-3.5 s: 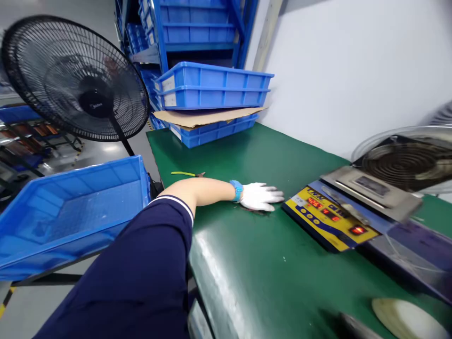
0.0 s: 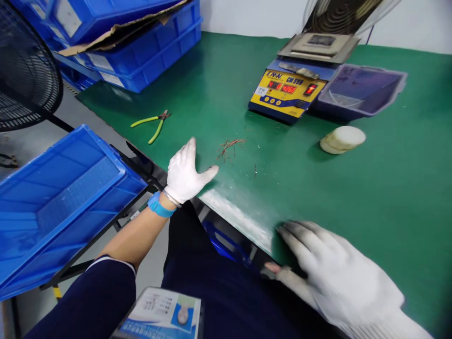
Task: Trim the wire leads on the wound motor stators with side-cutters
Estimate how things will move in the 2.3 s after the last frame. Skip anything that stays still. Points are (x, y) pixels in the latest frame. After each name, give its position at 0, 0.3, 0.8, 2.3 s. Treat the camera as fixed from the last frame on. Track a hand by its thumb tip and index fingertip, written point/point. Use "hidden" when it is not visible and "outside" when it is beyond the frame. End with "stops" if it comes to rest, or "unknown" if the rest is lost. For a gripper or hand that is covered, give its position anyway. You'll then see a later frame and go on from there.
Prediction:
left hand: (217, 167)/(194, 139) (217, 166)/(195, 139) (217, 166)/(195, 139) (209, 190)/(194, 147)
right hand: (280, 270)/(283, 241) (279, 268)/(283, 240) (278, 268)/(279, 242) (233, 234)/(229, 203)

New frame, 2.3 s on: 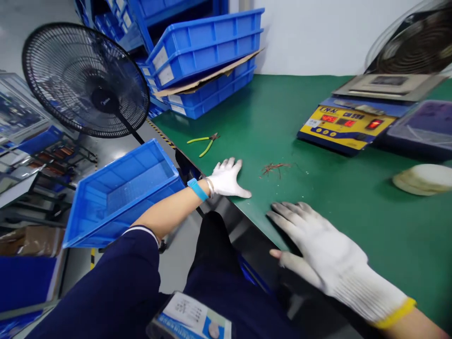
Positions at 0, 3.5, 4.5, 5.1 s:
left hand: (249, 201)/(239, 162) (304, 208)/(274, 153) (312, 150)/(293, 132) (323, 164)/(311, 143)
right hand: (272, 248)/(271, 217) (380, 255)/(422, 227) (314, 176)/(328, 163) (323, 180)/(332, 169)

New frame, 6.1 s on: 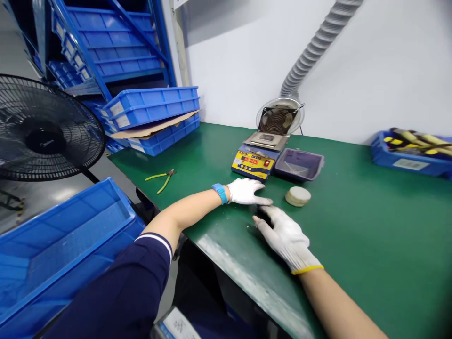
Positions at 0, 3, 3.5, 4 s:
left hand: (272, 202)/(264, 189) (237, 164)/(245, 161) (220, 189)/(225, 180) (218, 190)/(209, 175)

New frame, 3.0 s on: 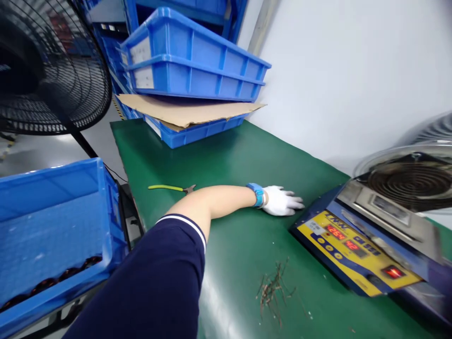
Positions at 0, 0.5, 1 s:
left hand: (292, 212)/(302, 207) (266, 263)/(273, 239) (269, 276)/(251, 224)

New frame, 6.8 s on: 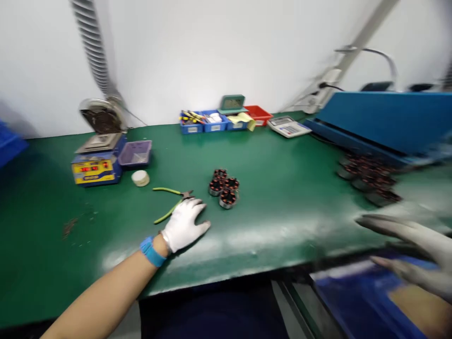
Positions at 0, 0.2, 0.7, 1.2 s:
left hand: (207, 222)/(203, 206) (207, 222)/(203, 206) (198, 227)/(203, 211) (203, 226)/(200, 211)
right hand: (370, 247)/(354, 216) outside outside outside

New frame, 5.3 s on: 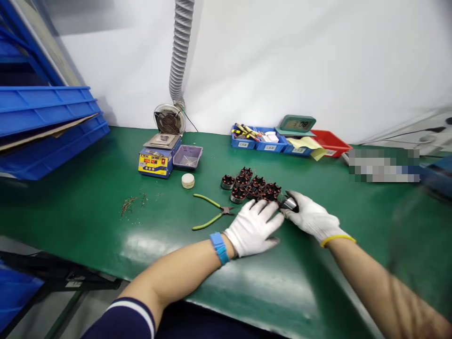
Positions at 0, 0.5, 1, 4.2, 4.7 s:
single wound motor stator: (290, 202) (260, 236) (240, 243) (243, 246) (245, 251)
left hand: (273, 235)/(275, 214) (248, 237)/(255, 200) (247, 257)/(238, 208) (249, 258)/(248, 247) (248, 255)/(249, 252)
right hand: (285, 211)/(291, 195) (260, 241)/(271, 208) unknown

